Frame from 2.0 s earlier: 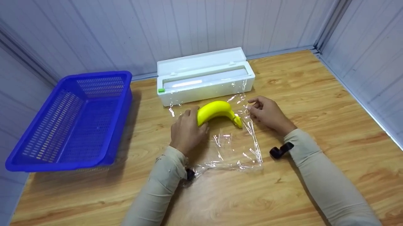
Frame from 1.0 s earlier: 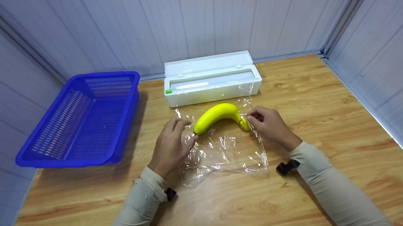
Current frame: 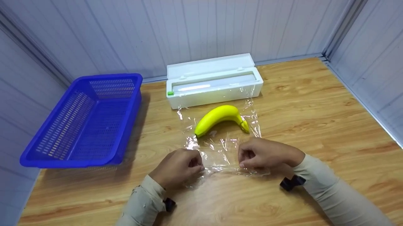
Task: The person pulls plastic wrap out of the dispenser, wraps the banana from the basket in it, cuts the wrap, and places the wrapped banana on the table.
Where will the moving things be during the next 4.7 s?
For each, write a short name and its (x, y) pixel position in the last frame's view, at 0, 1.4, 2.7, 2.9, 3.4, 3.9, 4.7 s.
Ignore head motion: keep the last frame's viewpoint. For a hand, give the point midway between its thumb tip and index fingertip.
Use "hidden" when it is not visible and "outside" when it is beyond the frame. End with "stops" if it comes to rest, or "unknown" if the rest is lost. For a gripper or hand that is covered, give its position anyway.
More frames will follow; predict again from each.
clear plastic wrap sheet: (221, 135) (221, 134) (221, 129) (221, 128) (221, 126) (220, 127) (220, 122)
left hand: (201, 167) (195, 177) (194, 157) (193, 155) (191, 147) (193, 148) (197, 129)
right hand: (239, 164) (253, 165) (249, 153) (248, 151) (246, 144) (242, 139) (238, 128)

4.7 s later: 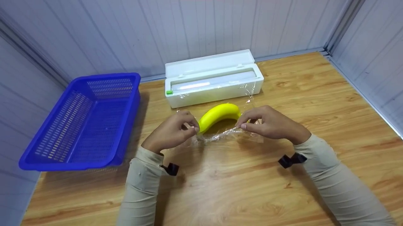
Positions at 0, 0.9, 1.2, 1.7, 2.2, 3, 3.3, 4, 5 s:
clear plastic wrap sheet: (220, 121) (219, 116) (219, 114) (219, 113) (219, 113) (219, 114) (220, 114) (223, 112) (223, 111)
left hand: (197, 129) (191, 113) (188, 110) (189, 109) (190, 108) (193, 107) (195, 106) (218, 117) (214, 118)
right hand: (238, 127) (241, 111) (241, 108) (242, 103) (242, 102) (242, 100) (243, 100) (240, 104) (246, 107)

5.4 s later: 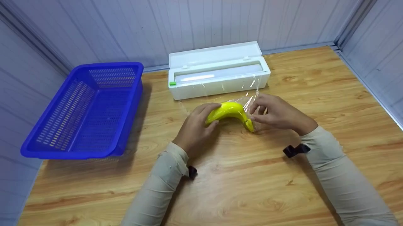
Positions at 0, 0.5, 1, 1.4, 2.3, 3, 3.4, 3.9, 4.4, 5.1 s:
right hand: (249, 116) (253, 116) (253, 123) (252, 123) (255, 123) (254, 122) (253, 120) (255, 116) (253, 118) (252, 115)

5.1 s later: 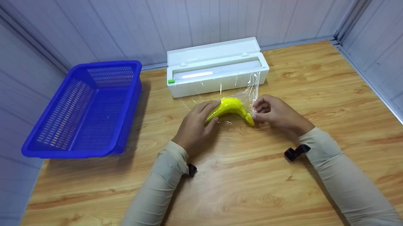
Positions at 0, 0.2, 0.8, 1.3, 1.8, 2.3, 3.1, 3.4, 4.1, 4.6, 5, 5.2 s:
left hand: (217, 108) (217, 108) (217, 108) (217, 108) (217, 106) (205, 116) (194, 111) (191, 107) (191, 115) (191, 118) (192, 115) (192, 114)
right hand: (251, 111) (253, 108) (250, 111) (245, 110) (242, 112) (244, 112) (231, 102) stops

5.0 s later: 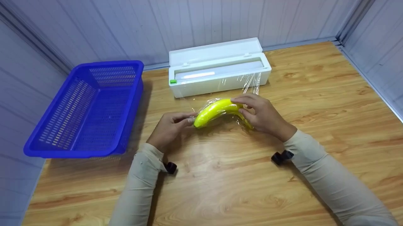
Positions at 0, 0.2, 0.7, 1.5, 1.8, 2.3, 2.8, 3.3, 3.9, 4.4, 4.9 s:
left hand: (194, 116) (194, 114) (193, 114) (195, 114) (194, 119) (193, 117) (197, 115) (188, 105) (185, 100) (183, 94) (181, 92)
right hand: (233, 105) (233, 105) (233, 105) (233, 106) (233, 106) (233, 105) (233, 106) (233, 105) (233, 100) (228, 93) (225, 84)

